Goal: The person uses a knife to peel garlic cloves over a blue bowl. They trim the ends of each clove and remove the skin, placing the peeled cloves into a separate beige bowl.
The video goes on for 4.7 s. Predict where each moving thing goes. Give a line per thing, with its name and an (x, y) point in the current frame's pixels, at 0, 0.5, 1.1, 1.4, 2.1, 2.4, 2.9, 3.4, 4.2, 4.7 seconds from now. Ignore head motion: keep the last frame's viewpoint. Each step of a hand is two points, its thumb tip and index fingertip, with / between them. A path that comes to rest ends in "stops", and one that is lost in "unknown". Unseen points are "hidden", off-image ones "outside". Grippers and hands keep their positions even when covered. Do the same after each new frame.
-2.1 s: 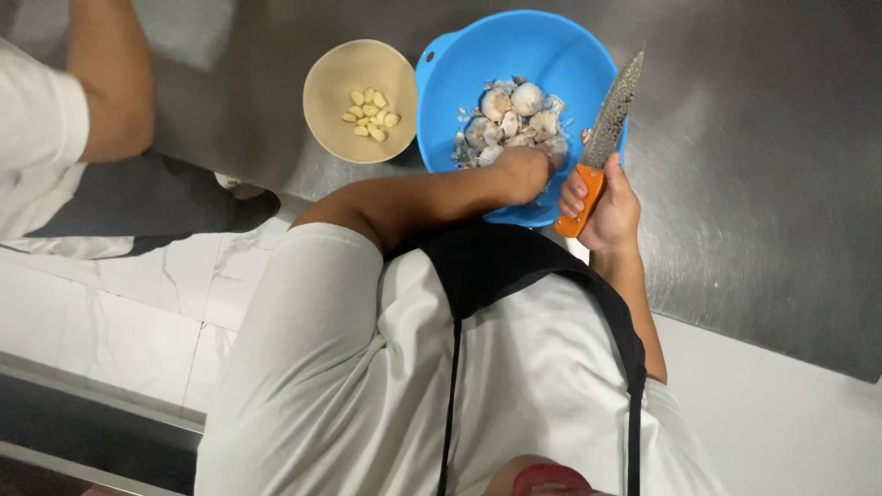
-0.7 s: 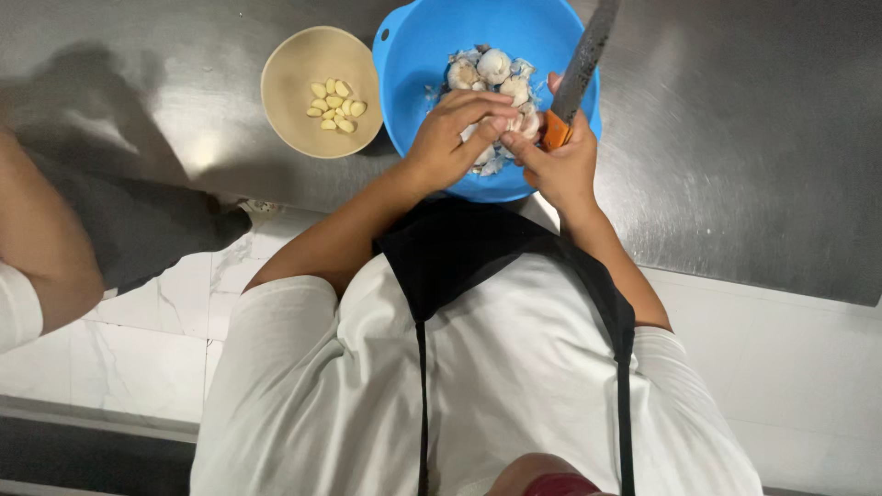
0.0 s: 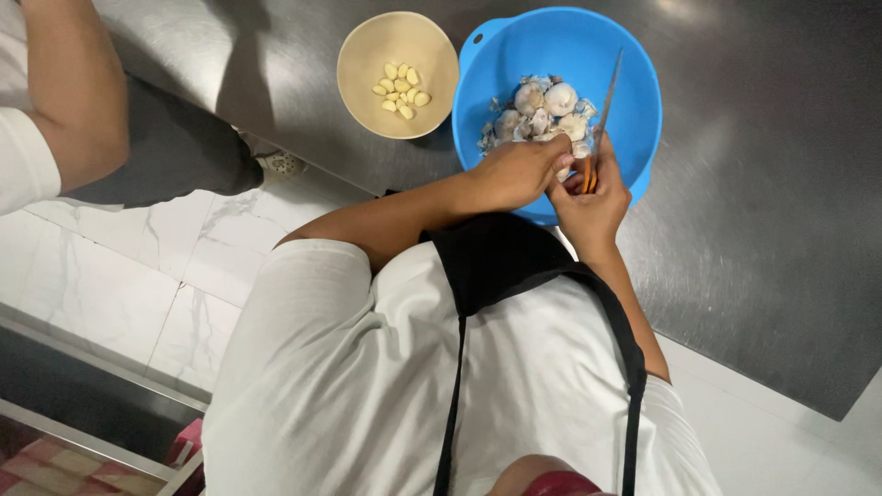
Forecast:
orange-handled knife: (602, 127) (593, 120) (602, 122) (590, 122) (594, 119) (599, 114) (639, 118) (642, 123) (630, 121) (654, 128)
partial garlic bulb: (566, 168) (562, 162) (575, 154) (568, 154) (569, 154) (573, 154) (589, 149) stops
left hand: (569, 159)/(561, 157) (567, 151)/(560, 154) (579, 153)/(587, 137) (561, 161)/(579, 140) (560, 167)/(579, 146) (565, 167)/(586, 148) (588, 147)/(597, 128) (584, 138)/(588, 118) (585, 132)/(585, 124) (593, 144)/(611, 116)
right hand: (546, 170)/(601, 127) (546, 167)/(583, 128) (560, 157)/(629, 108) (556, 166)/(626, 111) (555, 163)/(625, 111) (559, 158)/(623, 109) (584, 161)/(620, 122) (583, 157)/(621, 117) (587, 150)/(607, 118) (585, 154)/(631, 122)

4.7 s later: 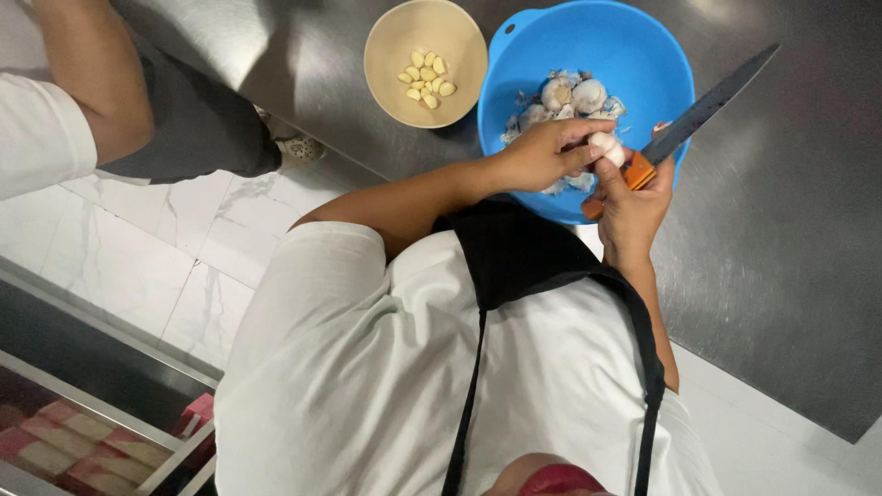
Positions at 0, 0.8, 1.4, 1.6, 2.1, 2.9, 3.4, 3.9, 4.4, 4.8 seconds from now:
orange-handled knife: (675, 135) (623, 135) (631, 128) (616, 129) (607, 120) (615, 135) (621, 125) (551, 154) (553, 152) (583, 132)
partial garlic bulb: (606, 149) (582, 171) (582, 160) (576, 163) (577, 160) (580, 160) (572, 153) hidden hidden hidden
left hand: (612, 148)/(631, 120) (572, 182)/(588, 154) (577, 177)/(592, 146) (569, 177)/(586, 150) (565, 173)/(577, 153) (570, 159)/(582, 140) (564, 126)/(581, 105) (562, 127)/(578, 110) (567, 130)/(580, 116) (570, 130)/(586, 117)
right hand: (602, 158)/(651, 128) (573, 159)/(618, 127) (593, 157)/(620, 129) (577, 160)/(617, 127) (574, 149)/(608, 113) (590, 150)/(611, 115) (594, 150)/(624, 119) (554, 190)/(581, 140) (555, 184)/(574, 141) (580, 170)/(593, 133)

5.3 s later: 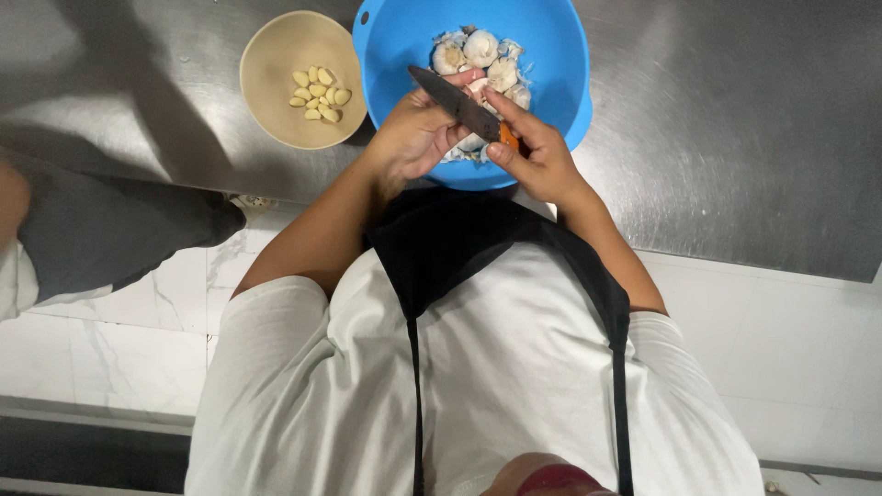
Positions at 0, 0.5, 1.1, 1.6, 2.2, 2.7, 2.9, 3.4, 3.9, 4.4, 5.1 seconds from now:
orange-handled knife: (471, 113) (471, 108) (534, 75) (502, 92) (504, 93) (498, 91) (506, 89) (504, 90) (508, 88) (520, 86) (529, 86)
garlic clove: (477, 88) (477, 86) (474, 85) (484, 89) (486, 90) (488, 89) (489, 87) (486, 91) (459, 74) (457, 72) (464, 77)
left hand: (473, 93)/(485, 65) (468, 87)/(482, 67) (466, 84)/(479, 67) (481, 94)/(485, 78) (484, 95)/(485, 81) (484, 97)/(482, 83) (483, 97)/(484, 83) (490, 107)/(485, 80) (470, 80)/(469, 53) (467, 74)/(469, 57) (464, 81)/(468, 61)
right hand: (488, 150)/(489, 93) (490, 139)/(485, 99) (538, 96)/(533, 54) (513, 118)/(496, 79) (519, 119)/(492, 85) (511, 116)/(497, 82) (520, 105)/(493, 81) (518, 103)/(489, 94) (524, 102)/(494, 89) (544, 92)/(496, 94) (540, 101)/(523, 73)

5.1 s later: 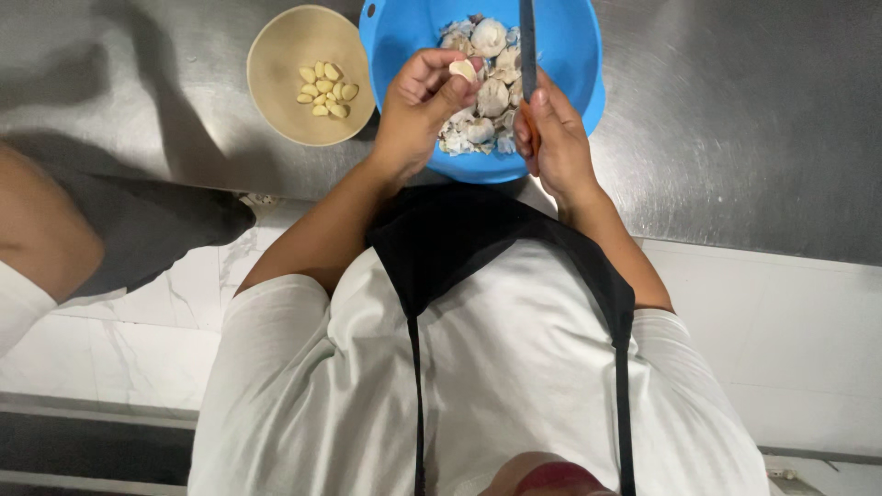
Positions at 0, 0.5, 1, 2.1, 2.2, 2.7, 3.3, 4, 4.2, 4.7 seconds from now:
orange-handled knife: (529, 77) (465, 125) (499, 88) (470, 105) (469, 103) (498, 84) (497, 80) (469, 114) stops
garlic clove: (463, 70) (474, 91) (477, 90) (477, 81) (477, 80) (479, 83) (477, 93) (470, 98) stops
left hand: (463, 74)/(466, 53) (469, 100)/(481, 73) (469, 87)/(485, 72) (471, 86)/(479, 60) (470, 88)/(478, 61) (465, 84)/(484, 66) (487, 107)/(491, 71) (477, 115)/(465, 89) (477, 116)/(470, 89) (474, 118)/(471, 93)
right hand: (541, 93)/(523, 64) (482, 158)/(487, 94) (516, 118)/(499, 76) (480, 135)/(495, 76) (481, 136)/(494, 78) (515, 111)/(495, 79) (510, 111)/(502, 76) (484, 146)/(484, 87) (486, 139)/(479, 95) (482, 140)/(478, 96)

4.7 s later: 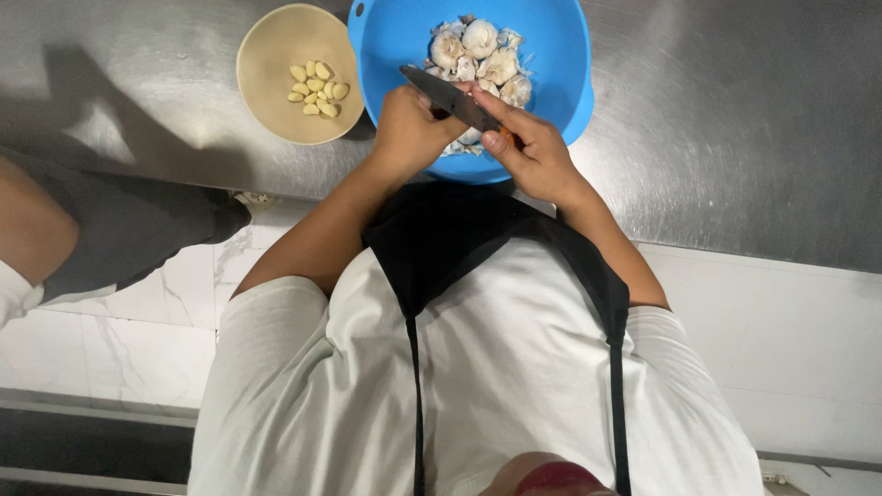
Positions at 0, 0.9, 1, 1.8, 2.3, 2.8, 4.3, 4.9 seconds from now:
orange-handled knife: (463, 107) (469, 112) (469, 113) (484, 86) (507, 77) (466, 112) (521, 75) (494, 92)
left hand: (474, 116)/(470, 90) (461, 95)/(467, 66) (467, 95)/(476, 62) (465, 81)/(478, 60) (469, 92)/(484, 64) (464, 94)/(475, 65) (461, 82)/(476, 53) (478, 96)/(477, 65)
right hand: (482, 138)/(478, 94) (481, 142)/(483, 83) (484, 147)/(486, 87) (501, 125)/(486, 82) (516, 104)/(506, 66) (482, 143)/(483, 86) (529, 95)/(518, 62) (509, 110)/(489, 76)

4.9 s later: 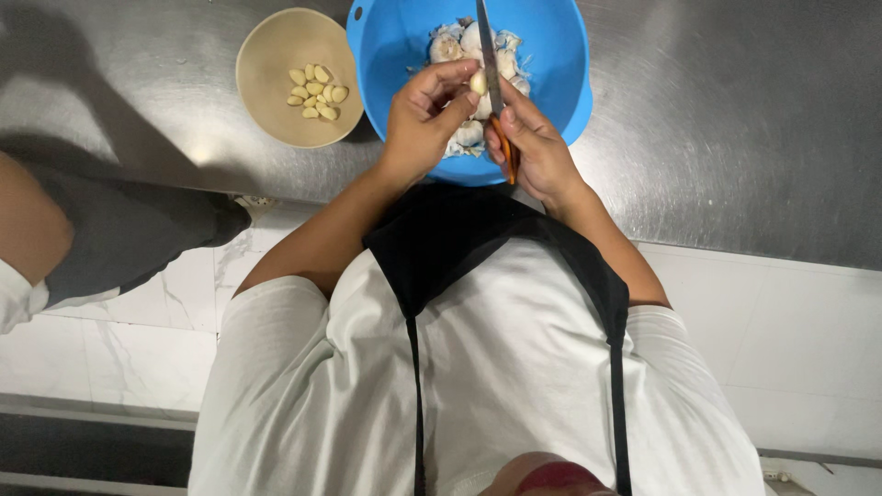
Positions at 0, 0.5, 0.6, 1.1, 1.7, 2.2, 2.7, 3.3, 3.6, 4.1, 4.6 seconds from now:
orange-handled knife: (495, 91) (499, 87) (528, 75) (572, 99) (558, 80) (485, 109) (520, 67) (479, 103) (487, 96) (487, 100) (501, 82)
left hand: (478, 95)/(477, 64) (470, 79)/(476, 60) (460, 53)/(468, 40) (492, 105)/(494, 98) (497, 79)/(503, 61) (473, 99)/(476, 73) (472, 84)/(482, 58) (474, 100)/(481, 71) (473, 98)/(482, 74) (465, 88)/(479, 69) (468, 90)/(480, 71)
right hand: (509, 108)/(489, 75) (509, 98)/(496, 68) (539, 85)/(513, 58) (577, 86)/(544, 66) (581, 87)/(530, 72) (485, 140)/(499, 73) (528, 99)/(522, 63) (489, 134)/(494, 80) (496, 127)/(496, 81) (497, 132)/(496, 83) (514, 113)/(505, 78)

